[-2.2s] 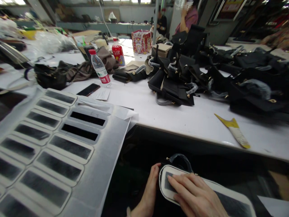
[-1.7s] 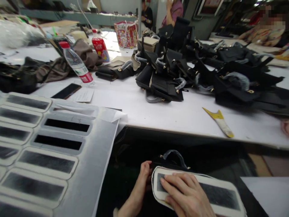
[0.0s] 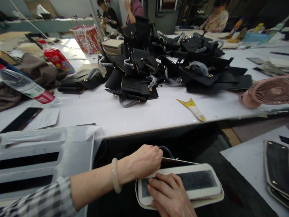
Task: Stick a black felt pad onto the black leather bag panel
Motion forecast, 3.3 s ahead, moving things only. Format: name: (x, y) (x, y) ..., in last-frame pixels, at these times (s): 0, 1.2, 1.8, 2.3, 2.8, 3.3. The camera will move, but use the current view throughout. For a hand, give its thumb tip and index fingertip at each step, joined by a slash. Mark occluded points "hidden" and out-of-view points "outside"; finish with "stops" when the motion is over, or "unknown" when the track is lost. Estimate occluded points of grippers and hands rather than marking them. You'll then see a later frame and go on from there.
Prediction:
black leather handbag: (171, 163) (158, 165) (161, 163) (163, 164) stops
left hand: (159, 162)/(158, 166) (135, 177)/(142, 168) (135, 179)/(145, 171) (135, 180)/(143, 172) (135, 180)/(145, 174) (136, 180)/(148, 177)
right hand: (150, 197)/(148, 190) (148, 192)/(139, 183) (145, 188)/(140, 182) (145, 192)/(141, 182) (145, 189)/(141, 183) (145, 188)/(143, 183)

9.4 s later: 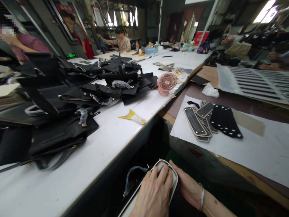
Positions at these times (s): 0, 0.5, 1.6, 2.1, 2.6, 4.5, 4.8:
white-edged oblong panel with dark pad: (150, 196) (155, 201) (154, 193) (152, 198) (146, 206) (154, 188) (153, 191)
black leather handbag: (130, 194) (128, 189) (137, 192) (130, 203) (129, 215) (128, 198) (128, 201)
left hand: (168, 195)/(172, 173) (157, 175)/(166, 173) (159, 165)/(167, 167) (159, 165)/(167, 164) (140, 182)/(145, 170) (152, 176)/(156, 168) (155, 181)/(156, 169)
right hand: (169, 161)/(161, 167) (167, 164)/(162, 171) (162, 168)/(172, 175) (160, 169)/(167, 175) (161, 169)/(158, 170) (144, 166)/(143, 163) (137, 163)/(139, 162)

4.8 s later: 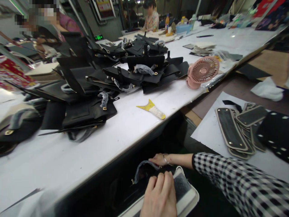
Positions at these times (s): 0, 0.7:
white-edged oblong panel with dark pad: (165, 198) (160, 214)
black leather handbag: (136, 192) (139, 199)
left hand: (168, 187)/(171, 174) outside/(156, 202)
right hand: (149, 157)/(150, 156) (137, 174)/(147, 179)

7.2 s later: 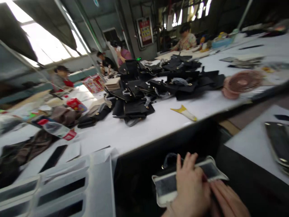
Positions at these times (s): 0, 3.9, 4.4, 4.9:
white-edged oblong panel with dark pad: (187, 181) (189, 179) (193, 178) (204, 173)
black leather handbag: (169, 170) (178, 170) (179, 167) (185, 163)
left hand: (212, 188)/(212, 182) (238, 152)/(245, 170) (247, 165)/(232, 187) (241, 178)/(229, 184)

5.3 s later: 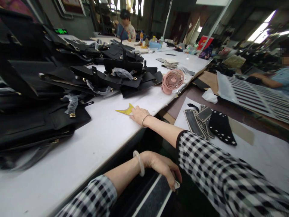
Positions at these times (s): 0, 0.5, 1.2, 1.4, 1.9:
yellow scraper tool: (131, 112) (207, 188) (191, 200) (190, 200) (187, 200)
left hand: (175, 199)/(180, 186) (176, 196)/(183, 177) (177, 190)/(178, 162) stops
right hand: (130, 117)/(132, 113) (198, 179)/(201, 185) (184, 188)/(190, 199) (184, 188)/(190, 200) (181, 188)/(183, 200)

